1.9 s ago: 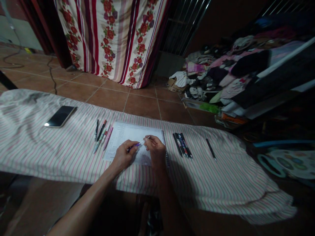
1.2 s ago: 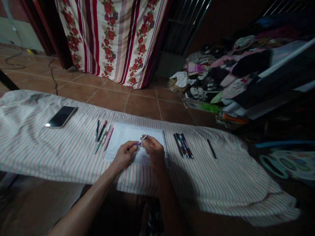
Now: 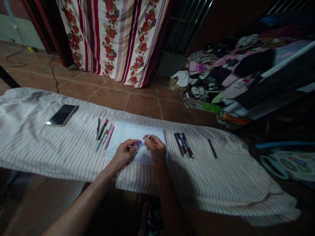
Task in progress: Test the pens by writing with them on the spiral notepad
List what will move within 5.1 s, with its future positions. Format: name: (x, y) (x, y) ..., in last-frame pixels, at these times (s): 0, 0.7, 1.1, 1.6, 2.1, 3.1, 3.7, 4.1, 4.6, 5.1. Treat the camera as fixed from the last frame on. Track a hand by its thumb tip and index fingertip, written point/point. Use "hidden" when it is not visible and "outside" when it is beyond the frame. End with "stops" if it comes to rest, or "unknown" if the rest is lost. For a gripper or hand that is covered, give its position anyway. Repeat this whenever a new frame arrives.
black pen grip section: hidden hidden hidden hidden hidden (156, 141) (162, 137) (164, 135) (156, 133) (153, 132)
thin white ink refill: (148, 137) (147, 137) (147, 136) (145, 137) (144, 137) (141, 134) (141, 134) (141, 134) (143, 139) (142, 140)
left hand: (138, 147)/(141, 143) (138, 146)/(141, 144) (137, 145)/(140, 144) (136, 145)/(139, 143) (136, 145)/(139, 143) (137, 144)/(136, 142) (137, 144)/(136, 142) (137, 144)/(137, 143) (138, 148)/(138, 146) (136, 149)/(135, 148)
right hand: (146, 137)/(145, 137) (146, 138)/(144, 137) (145, 138)/(144, 136) (143, 138)/(141, 137) (142, 138)/(141, 136) (160, 143)/(159, 141) (162, 140)/(162, 137) (164, 136)/(164, 135) (157, 133)/(156, 132) (152, 133)/(153, 132)

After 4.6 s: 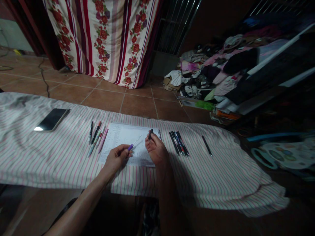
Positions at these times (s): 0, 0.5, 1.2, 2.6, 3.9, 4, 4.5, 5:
black pen grip section: (150, 133) (147, 132) (145, 133) (139, 135) (134, 137) (134, 137) (135, 137) (137, 140)
left hand: (132, 150)/(132, 148) (130, 151)/(130, 150) (131, 151)/(131, 150) (130, 150)/(130, 147) (127, 148)/(129, 145) stops
right hand: (151, 133)/(150, 133) (146, 133)/(147, 132) (144, 134)/(145, 132) (138, 137)/(139, 134) (131, 141)/(134, 137) (131, 141)/(134, 137) (131, 141)/(133, 139) (131, 139)/(135, 141)

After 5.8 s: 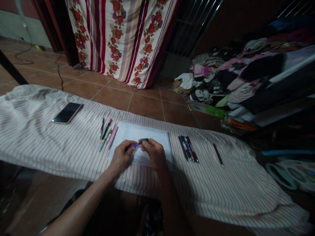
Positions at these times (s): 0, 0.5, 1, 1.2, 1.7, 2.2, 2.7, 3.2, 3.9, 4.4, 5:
black pen grip section: (144, 140) (148, 143) (150, 145) (150, 144) (144, 141) (148, 141) (144, 142) (146, 142) stops
left hand: (134, 147)/(137, 145) (136, 149)/(140, 145) (138, 151)/(145, 144) stops
right hand: (143, 142)/(141, 141) (143, 139)/(145, 147) (144, 139)/(147, 150) (144, 139)/(147, 150) (145, 142)/(143, 138) (143, 142)/(146, 145) (147, 141)/(144, 137) (144, 142)/(145, 142) (144, 140)/(146, 146) (145, 142)/(143, 139) (143, 141)/(145, 144)

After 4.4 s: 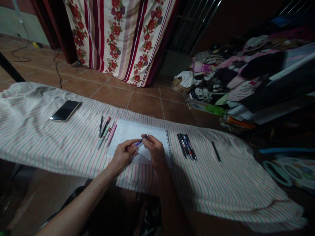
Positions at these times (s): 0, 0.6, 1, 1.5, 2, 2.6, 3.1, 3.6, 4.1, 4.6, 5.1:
left hand: (139, 147)/(140, 141) (137, 148)/(141, 141) (139, 147)/(140, 141) (138, 147)/(139, 141) (139, 147)/(139, 143) (139, 147)/(140, 145) (139, 146)/(139, 144) (144, 149)/(144, 146) stops

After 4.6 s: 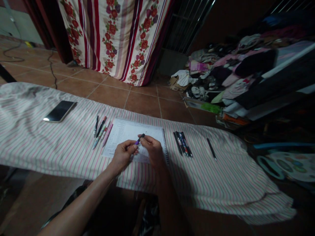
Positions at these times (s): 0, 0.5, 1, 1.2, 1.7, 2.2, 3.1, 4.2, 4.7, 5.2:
small metal pen tip: hidden hidden hidden (153, 140) (154, 141) (155, 138) (152, 135) (147, 138) stops
right hand: (141, 139)/(139, 136) (142, 138)/(139, 136) (151, 135)/(150, 132) (158, 137)/(158, 135) (157, 140)/(155, 139) (154, 141)/(153, 138) (153, 135)/(153, 133) (149, 136)/(147, 134) stops

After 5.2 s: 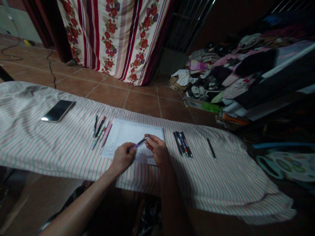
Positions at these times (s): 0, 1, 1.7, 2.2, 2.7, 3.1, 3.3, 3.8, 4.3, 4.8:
right hand: (147, 138)/(145, 135) (145, 138)/(145, 137) (146, 138)/(147, 144) (148, 135)/(145, 136) (147, 138)/(145, 136) (146, 137)/(146, 140) (147, 136)/(145, 135) (146, 136)/(146, 137) (147, 136)/(145, 134) (147, 136)/(145, 133)

